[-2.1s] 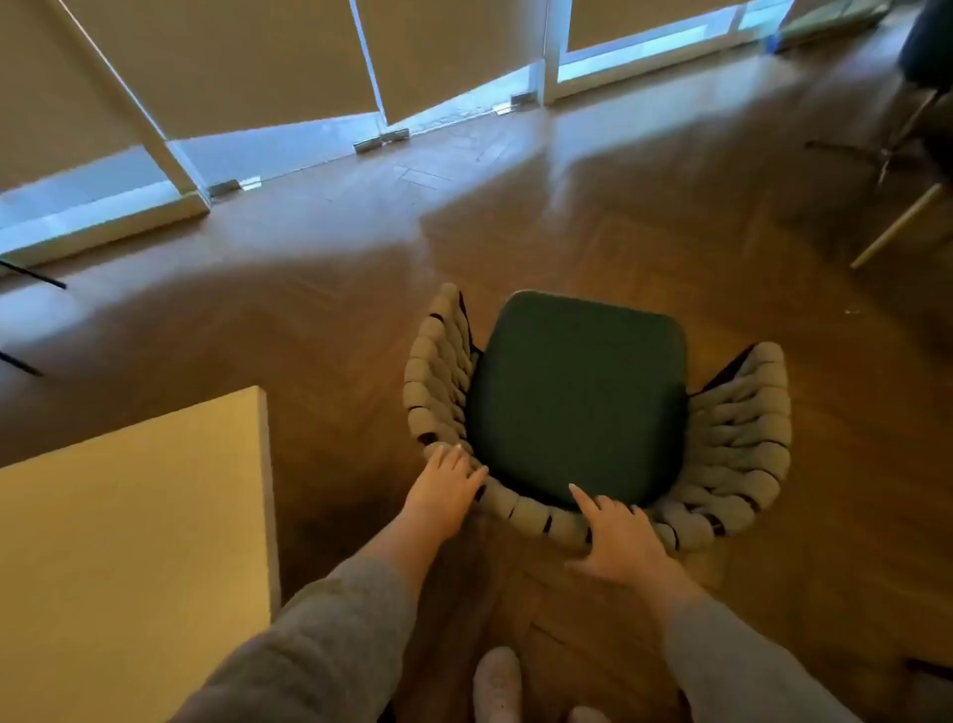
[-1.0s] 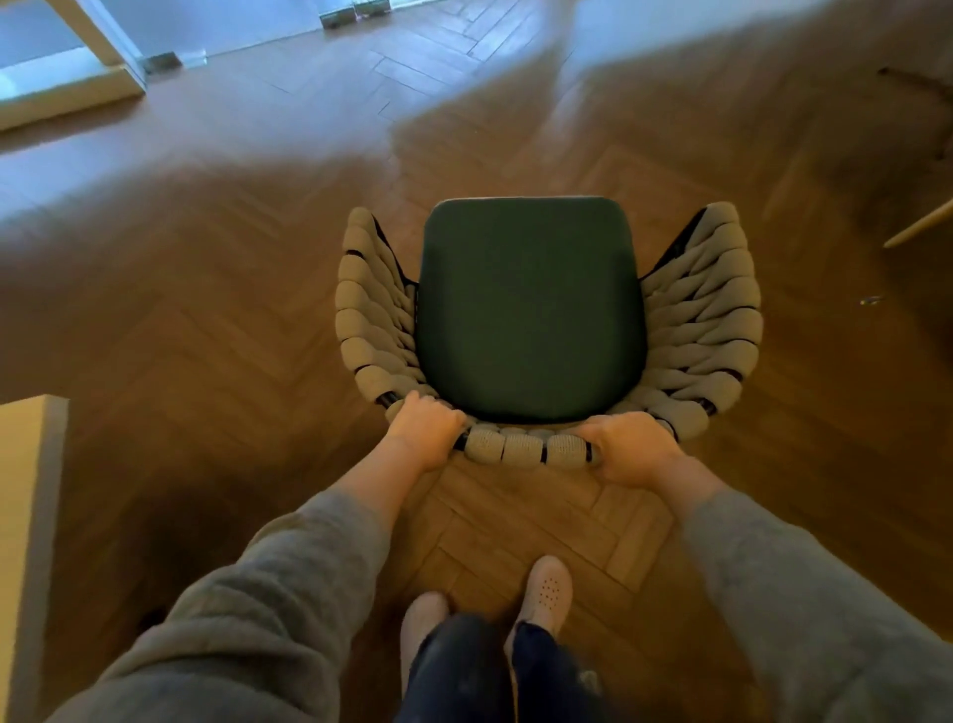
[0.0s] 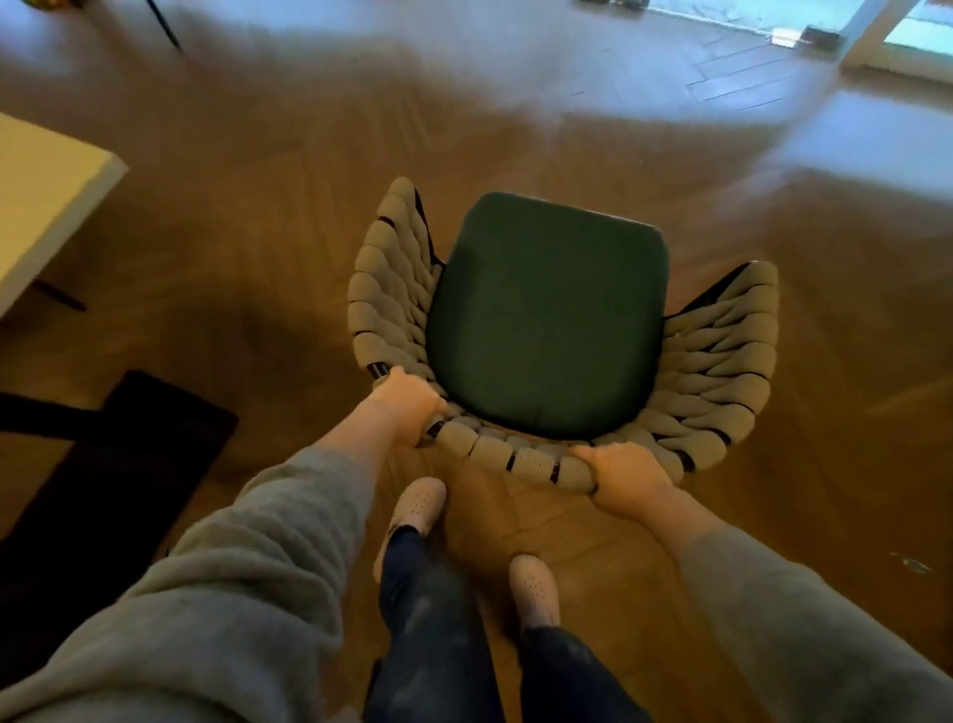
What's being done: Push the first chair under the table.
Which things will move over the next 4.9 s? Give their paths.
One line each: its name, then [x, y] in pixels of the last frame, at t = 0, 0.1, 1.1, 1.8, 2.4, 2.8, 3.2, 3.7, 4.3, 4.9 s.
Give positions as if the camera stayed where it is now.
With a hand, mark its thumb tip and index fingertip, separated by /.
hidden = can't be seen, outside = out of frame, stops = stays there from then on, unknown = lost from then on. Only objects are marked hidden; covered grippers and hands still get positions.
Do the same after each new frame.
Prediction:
woven chair with green seat: [548, 340] [545, 361] [507, 530] [446, 559] [275, 524] [223, 492] [174, 474] [143, 465] [130, 523] [130, 523]
left hand: [421, 425]/[441, 409] [429, 468]/[446, 445] outside outside outside/[349, 688] [274, 673]/[274, 648] [173, 657]/[183, 635] [91, 651]/[89, 596] [91, 690]/outside outside
right hand: [583, 475]/[562, 444] [596, 499]/[573, 471] [671, 615]/[643, 614] [630, 576]/[609, 579] [422, 509]/[406, 515] [353, 473]/[340, 482] [286, 467]/[272, 475] [225, 460]/[211, 471] [216, 539]/[147, 530] outside

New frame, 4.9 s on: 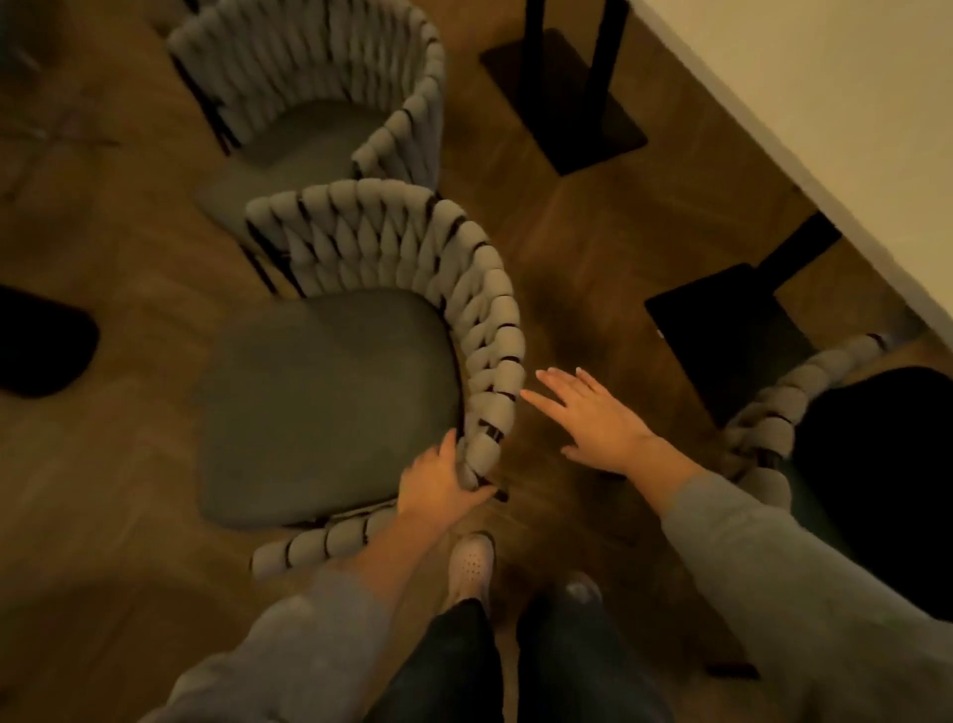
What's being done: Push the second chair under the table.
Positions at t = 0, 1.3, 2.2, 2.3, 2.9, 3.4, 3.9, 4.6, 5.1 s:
woven chair with grey seat: [357, 388] [220, 444] [237, 702] outside [353, 663] [432, 456] [498, 334] [460, 323] [519, 270]
left hand: [496, 483]/[450, 423] [259, 612]/[276, 576] outside outside outside [300, 545]/[340, 535] [360, 391]/[398, 394] [330, 332]/[366, 348] [392, 252]/[423, 271]
right hand: [565, 443]/[522, 382] [391, 437]/[376, 433] outside outside outside [516, 628]/[493, 588] [533, 501]/[527, 472] [435, 489]/[447, 471] [471, 407]/[480, 399]

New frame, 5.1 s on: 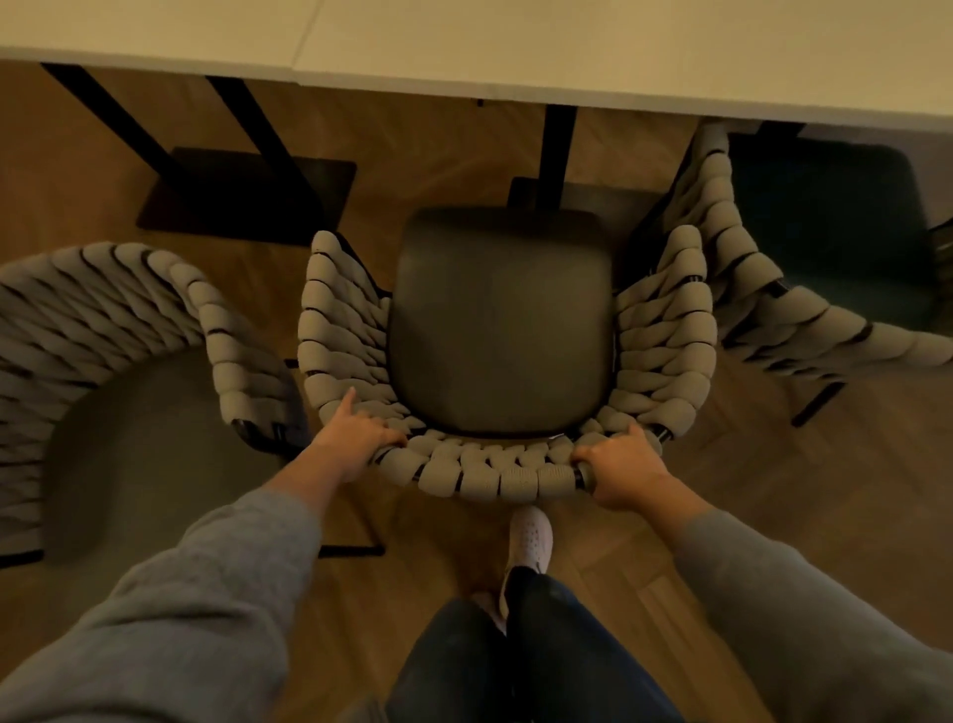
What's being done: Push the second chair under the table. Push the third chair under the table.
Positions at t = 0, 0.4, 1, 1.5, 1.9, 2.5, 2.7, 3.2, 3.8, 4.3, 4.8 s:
woven chair with grey seat: [503, 346] [495, 317] [492, 289] [506, 254] [506, 224] [522, 216] [399, 219] stops
woven chair with grey seat: [134, 425] [134, 425] [134, 425] [134, 425] [134, 425] [134, 425] [134, 425] [134, 425] [219, 468] [221, 464] [212, 464]
left hand: [369, 450]/[407, 432] [363, 405]/[397, 386] [360, 377]/[394, 362] [371, 306]/[405, 298] [381, 261]/[415, 258] [384, 246]/[420, 217] [361, 245]/[372, 202] [252, 324]/[174, 325] [234, 344]/[217, 341] [227, 341]/[215, 339] [209, 350]/[201, 347]
right hand: [587, 479]/[578, 464] [575, 436]/[557, 424] [573, 390]/[559, 384] [564, 351]/[548, 340] [563, 309]/[549, 303] [542, 319]/[542, 288] [462, 266]/[459, 226] [292, 279]/[230, 264] [175, 265]/[164, 292] [207, 251]/[193, 274] [195, 248]/[179, 275]

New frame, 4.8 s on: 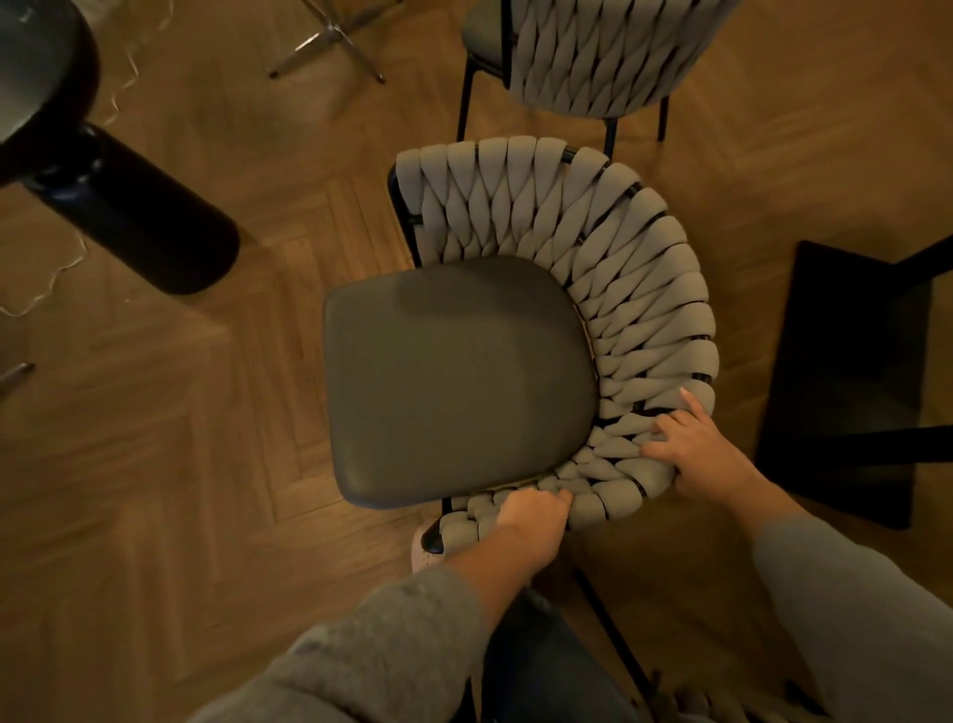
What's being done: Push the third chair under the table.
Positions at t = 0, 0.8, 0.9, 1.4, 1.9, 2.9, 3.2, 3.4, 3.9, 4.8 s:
woven chair with grey seat: [491, 358] [471, 340] [456, 331] [375, 254] [389, 233] [449, 314] [447, 381] [446, 437] [443, 523] [576, 341]
left hand: [544, 516]/[557, 490] [483, 502]/[496, 480] [458, 491]/[475, 467] [316, 397]/[341, 384] [467, 390]/[453, 347] [442, 463]/[461, 442] [375, 513]/[407, 496] [335, 542]/[371, 520] [312, 599]/[357, 580] [441, 358]/[461, 364]
right hand: [700, 487]/[659, 466] [618, 514]/[599, 482] [591, 505]/[574, 476] [427, 423]/[413, 386] [574, 275]/[522, 252] [602, 421]/[583, 400] [539, 538]/[534, 503] [506, 602]/[503, 574] outside/[494, 659] [543, 510]/[543, 503]

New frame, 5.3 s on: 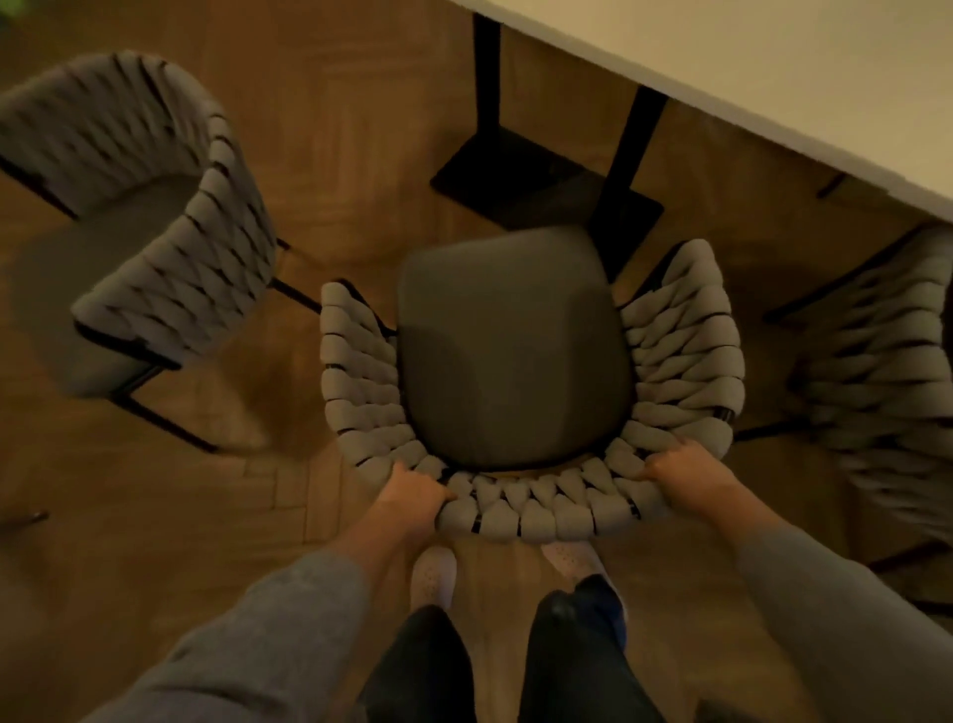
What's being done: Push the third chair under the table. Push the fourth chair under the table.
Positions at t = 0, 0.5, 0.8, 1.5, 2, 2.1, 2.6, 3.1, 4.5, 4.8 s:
woven chair with grey seat: [521, 377] [519, 416] [542, 371] [586, 261] [594, 229] [593, 225] [596, 224] [576, 196] stops
woven chair with grey seat: [127, 246] [127, 246] [127, 246] [127, 246] [127, 246] [127, 246] [127, 246] [127, 246] [126, 277] [107, 286]
left hand: [443, 514]/[450, 497] [362, 499]/[401, 493] [394, 421]/[422, 421] [463, 253]/[487, 263] [469, 200]/[488, 209] [463, 194]/[481, 202] [471, 179]/[500, 175] [337, 200]/[332, 154] [156, 231]/[157, 225] [114, 271]/[123, 266]
right hand: [660, 486]/[645, 481] [575, 593]/[566, 577] [585, 517]/[582, 509] [627, 357]/[621, 355] [622, 304]/[618, 303] [618, 297]/[612, 301] [612, 290]/[608, 289] [423, 190]/[431, 139] [145, 101]/[144, 119] [135, 125]/[135, 136]

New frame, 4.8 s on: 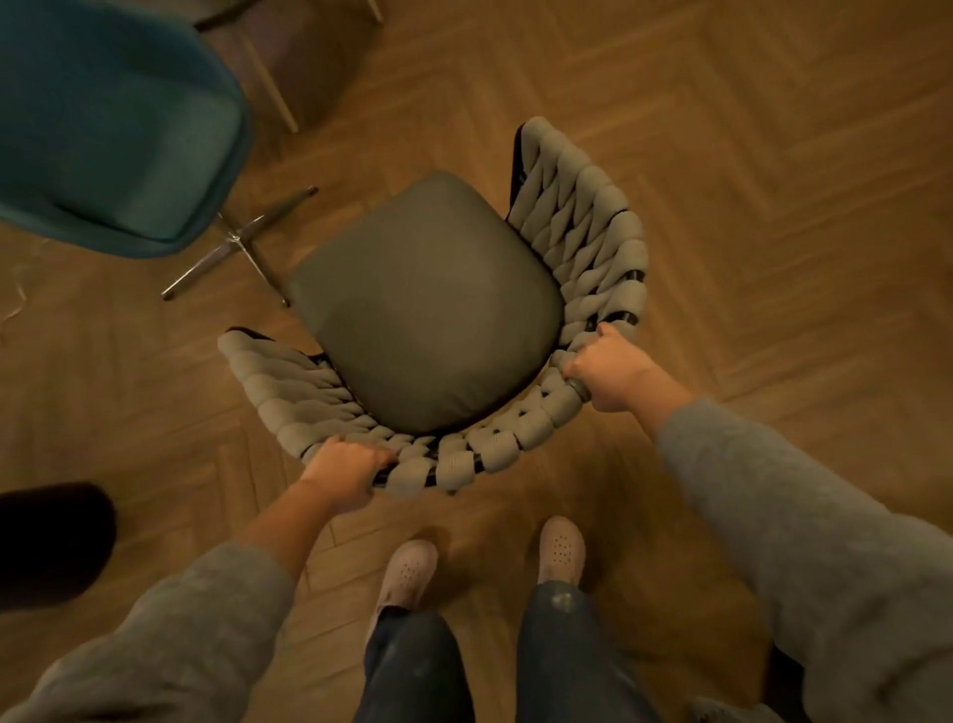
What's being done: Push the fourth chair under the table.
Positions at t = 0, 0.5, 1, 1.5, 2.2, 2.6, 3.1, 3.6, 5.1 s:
woven chair with grey seat: [444, 316] [506, 354] [542, 487] [550, 565] [651, 548] [668, 540] [670, 547] [697, 569] [789, 611]
left hand: [376, 475]/[400, 455] [323, 485]/[352, 480] [302, 616]/[354, 587] [308, 587]/[343, 598] [491, 478]/[506, 494] [514, 466]/[541, 467] [517, 467]/[536, 468] [598, 463]/[610, 467] [820, 441]/[814, 468]
right hand: [588, 385]/[577, 378] [549, 544]/[539, 518] outside outside outside/[517, 718] [528, 718]/[538, 696] outside/[554, 706] outside/[579, 702] [745, 674]/[757, 649]

